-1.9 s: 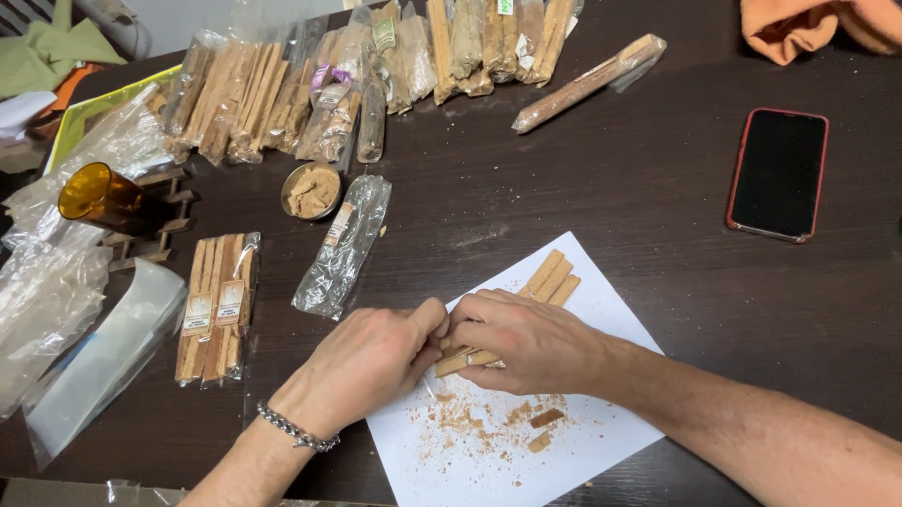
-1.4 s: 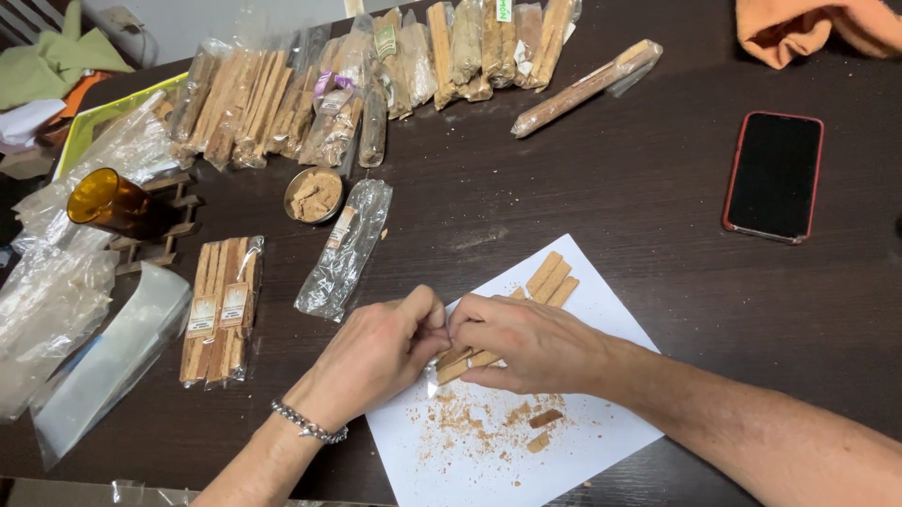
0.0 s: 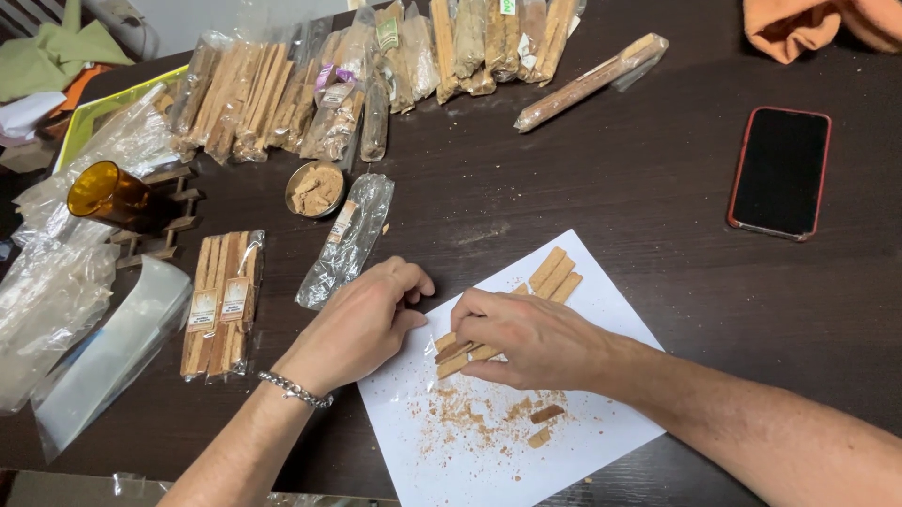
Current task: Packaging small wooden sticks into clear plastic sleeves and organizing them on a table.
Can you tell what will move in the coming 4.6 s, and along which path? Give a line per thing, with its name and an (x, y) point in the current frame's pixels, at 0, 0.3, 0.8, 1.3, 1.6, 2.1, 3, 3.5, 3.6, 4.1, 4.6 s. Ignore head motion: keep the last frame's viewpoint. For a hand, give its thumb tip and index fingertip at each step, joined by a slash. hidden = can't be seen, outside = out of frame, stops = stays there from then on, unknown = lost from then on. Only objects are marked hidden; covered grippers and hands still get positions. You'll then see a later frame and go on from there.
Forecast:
clear plastic sleeve: (395, 368) (393, 369) (392, 371) (388, 374) (384, 376) (384, 378) (376, 359) (372, 360) (373, 357) (372, 367) (374, 353)
left hand: (415, 320)/(422, 302) (409, 334)/(416, 322) (419, 330)/(419, 336) (431, 325)/(425, 348) (431, 318)/(428, 340) (435, 321)/(434, 343) (394, 393)/(405, 358) (389, 404)/(389, 362) (387, 412)/(397, 365) (387, 363)/(400, 362) (387, 332)/(398, 316)
right hand: (466, 368)/(466, 353) (468, 368)/(468, 353) (467, 367)/(467, 352) (467, 366)/(467, 351) (470, 367)/(471, 353) (469, 367)/(472, 353) (464, 366)/(473, 345) (465, 355)/(477, 338) (462, 351)/(473, 332) (468, 350)/(468, 330) (472, 346)/(471, 329)

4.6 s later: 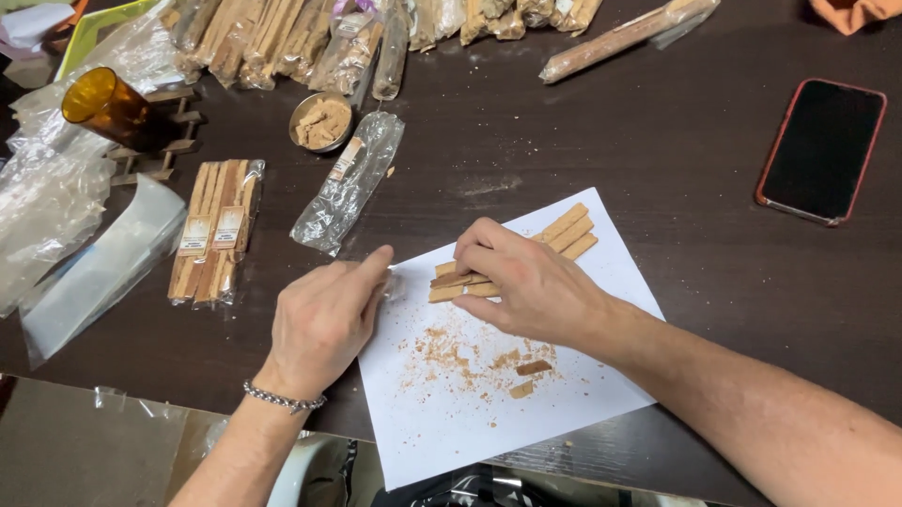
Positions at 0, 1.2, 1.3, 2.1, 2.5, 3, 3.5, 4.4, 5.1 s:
clear plastic sleeve: (361, 293) (363, 293) (365, 293) (367, 299) (365, 297) (371, 296) (379, 293) (394, 284) (378, 279)
left hand: (377, 275)/(389, 258) (353, 278)/(369, 250) (353, 277)/(370, 249) (398, 284)/(389, 298) (398, 302)/(403, 277) (413, 312)/(424, 272) (424, 304)/(426, 256) (442, 299)/(429, 253) (396, 297)/(390, 273)
right hand: (463, 299)/(464, 281) (458, 305)/(456, 290) (456, 306)/(455, 290) (456, 307)/(453, 294) (460, 311)/(457, 296) (456, 315)/(453, 299) (459, 313)/(451, 297) (462, 300)/(464, 281) (461, 295)/(467, 280)

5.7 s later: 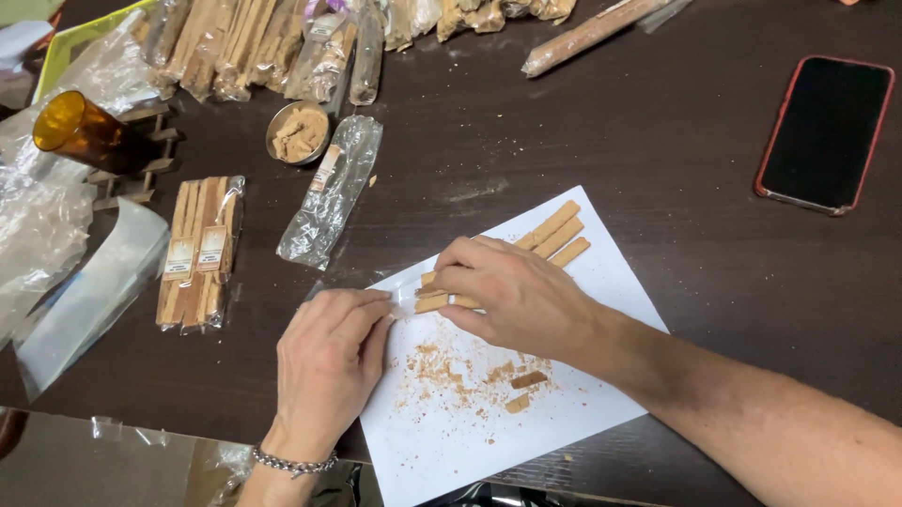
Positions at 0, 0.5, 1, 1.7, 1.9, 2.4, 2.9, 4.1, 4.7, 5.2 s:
clear plastic sleeve: (361, 300) (367, 301) (370, 306) (364, 312) (363, 313) (368, 314) (371, 312) (385, 298) (388, 290) (392, 288)
left hand: (387, 315)/(387, 308) (420, 305)/(399, 293) (371, 290)/(377, 313) (395, 296)/(393, 301) (393, 294)/(391, 293) (408, 307)/(408, 289) (408, 307)/(398, 279) (429, 291)/(416, 251) (430, 289)/(422, 248) (434, 293)/(426, 249)
right hand: (446, 306)/(443, 291) (444, 304)/(446, 292) (446, 309)/(441, 286) (450, 315)/(444, 304) (450, 317)/(441, 306) (449, 316)/(440, 303) (450, 317)/(441, 301) (451, 326)/(457, 295) (483, 319)/(488, 292) (476, 312)/(483, 290)

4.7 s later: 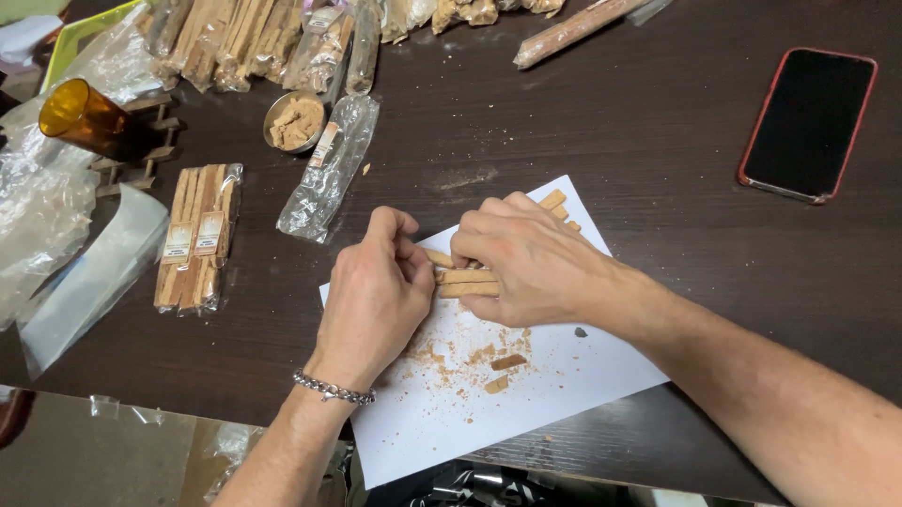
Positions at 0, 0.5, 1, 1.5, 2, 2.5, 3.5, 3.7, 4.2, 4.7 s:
bunch of short wooden sticks: (496, 255) (498, 255) (497, 254) (497, 252) (488, 252) (466, 253) (482, 240) (477, 247) (463, 255) (446, 263)
clear plastic sleeve: (378, 270) (381, 268) (381, 264) (385, 249) (381, 253) (370, 243) (390, 245) (395, 251) (396, 273) (385, 293)
white paper sheet with wood crumbs: (490, 328) (489, 329) (488, 326) (488, 326) (480, 326) (480, 326) (480, 326) (480, 326) (469, 323) (481, 329)
left hand: (419, 271)/(412, 230) (422, 274)/(416, 232) (424, 269)/(420, 227) (428, 269)/(423, 221) (422, 265)/(418, 238) (383, 271)/(381, 252) (416, 262)/(427, 235) (425, 268)/(429, 240) (426, 236)/(433, 243) (412, 252)/(404, 266)
right hand: (471, 301)/(475, 274) (464, 294)/(471, 272) (462, 292)/(472, 276) (458, 282)/(470, 268) (453, 263)/(477, 244) (469, 274)/(486, 270) (521, 268)/(506, 231) (501, 279)/(498, 243) (482, 280)/(480, 244) (452, 271)/(463, 275)

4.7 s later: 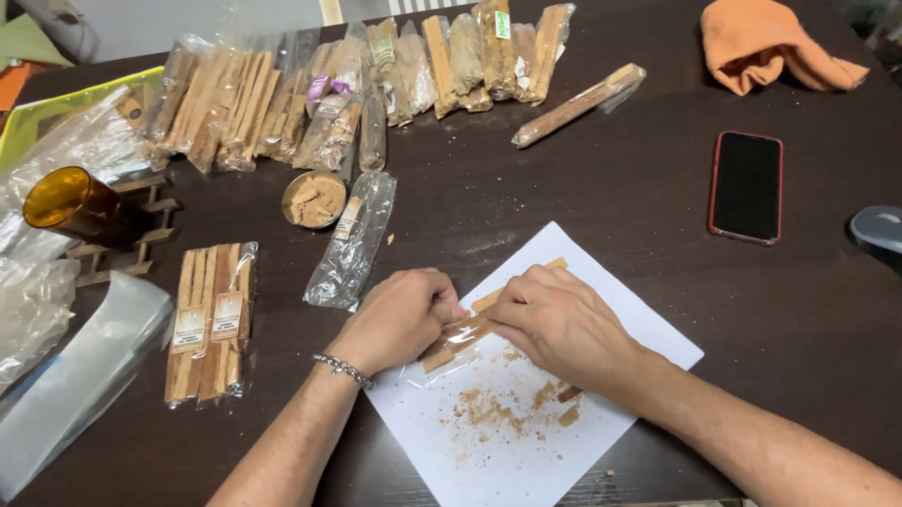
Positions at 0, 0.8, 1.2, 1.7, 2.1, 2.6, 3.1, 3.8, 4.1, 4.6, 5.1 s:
bunch of short wooden sticks: (486, 320) (492, 317) (511, 311) (509, 318) (513, 326) (495, 322) (461, 326) (434, 333) (415, 335) stops
clear plastic sleeve: (426, 355) (412, 347) (406, 337) (411, 336) (415, 325) (402, 329) (402, 329) (389, 336) (381, 339) (379, 338) (371, 335)
white paper sheet with wood crumbs: (524, 377) (516, 391) (515, 387) (528, 384) (536, 389) (531, 395) stops
short light wooden stick: hidden hidden hidden hidden hidden hidden hidden (579, 289) (505, 312) (506, 311) (496, 302)
left hand: (455, 312)/(446, 326) (475, 275)/(475, 295) (480, 296)/(472, 305) (470, 300)/(475, 301) (422, 359)/(415, 341) (382, 399)/(382, 390) (390, 404)/(390, 395) (363, 356)/(357, 345) (325, 369)/(321, 359) (352, 364)/(350, 353) (348, 380)/(345, 371)
right hand: (496, 327)/(501, 329) (478, 353)/(476, 321) (562, 296)/(542, 266) (559, 326)/(553, 315) (581, 337)/(572, 318) (562, 317)/(558, 309) (516, 321)/(519, 307) (468, 345)/(460, 299) (503, 334)/(517, 325) (536, 331)/(544, 306) (522, 320)/(523, 295)

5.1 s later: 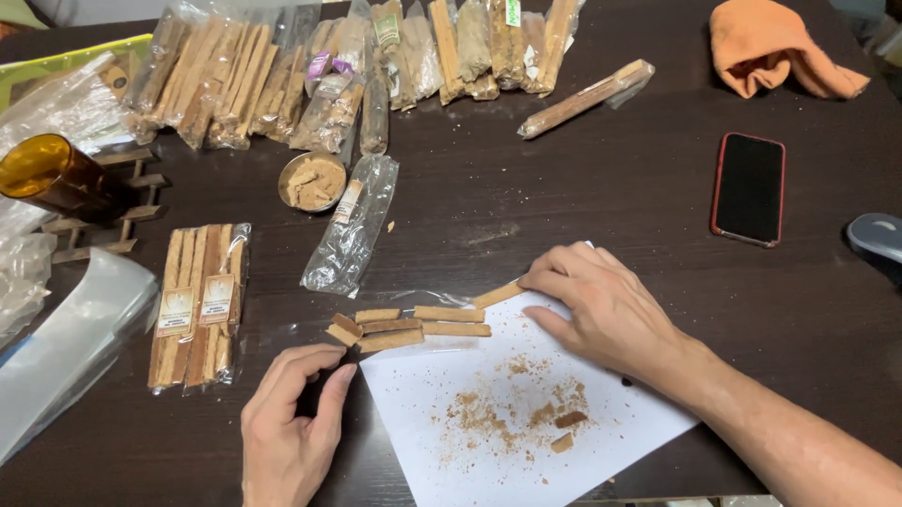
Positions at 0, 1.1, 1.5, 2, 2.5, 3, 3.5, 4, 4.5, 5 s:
bunch of short wooden sticks: (416, 325) (403, 325) (403, 325) (395, 324) (357, 332) (349, 333) (344, 332) (359, 330) (377, 331) (388, 321)
clear plastic sleeve: (381, 327) (381, 327) (381, 327) (381, 327) (334, 329) (312, 343) (308, 343) (316, 334) (350, 325) (365, 317)
crinkled empty wrapper with label: (352, 225) (352, 225) (352, 225) (352, 225) (352, 225) (352, 225) (352, 225) (355, 217) (376, 228) (380, 225)
short light wooden stick: (499, 294) (464, 307) (443, 312) (415, 312) (366, 313) (358, 311) (357, 312) hidden hidden hidden
short light wooden stick: hidden hidden (501, 311) (476, 311) (423, 307) (416, 311) (415, 312) (418, 314) (430, 322) hidden
short light wooden stick: hidden (579, 277) (579, 277) (579, 277) (579, 277) (573, 287) (468, 293) (424, 295) (419, 308) (439, 299)
left hand: (347, 370)/(344, 360) (314, 377)/(317, 372) (319, 377)/(319, 370) (320, 379)/(320, 370) (326, 375)/(320, 364) (323, 374)/(320, 365) (351, 354)/(352, 341) (390, 294)/(408, 268) (422, 288)/(434, 259) (425, 271)/(425, 246)
right hand: (525, 313)/(527, 288) (479, 316)/(482, 302) (519, 321)/(513, 285) (496, 318)/(482, 276) (439, 319)/(426, 278) (588, 286)/(570, 269) (489, 297)/(483, 292) (443, 294)/(439, 299) (439, 305)/(434, 307) (455, 298)/(440, 262)

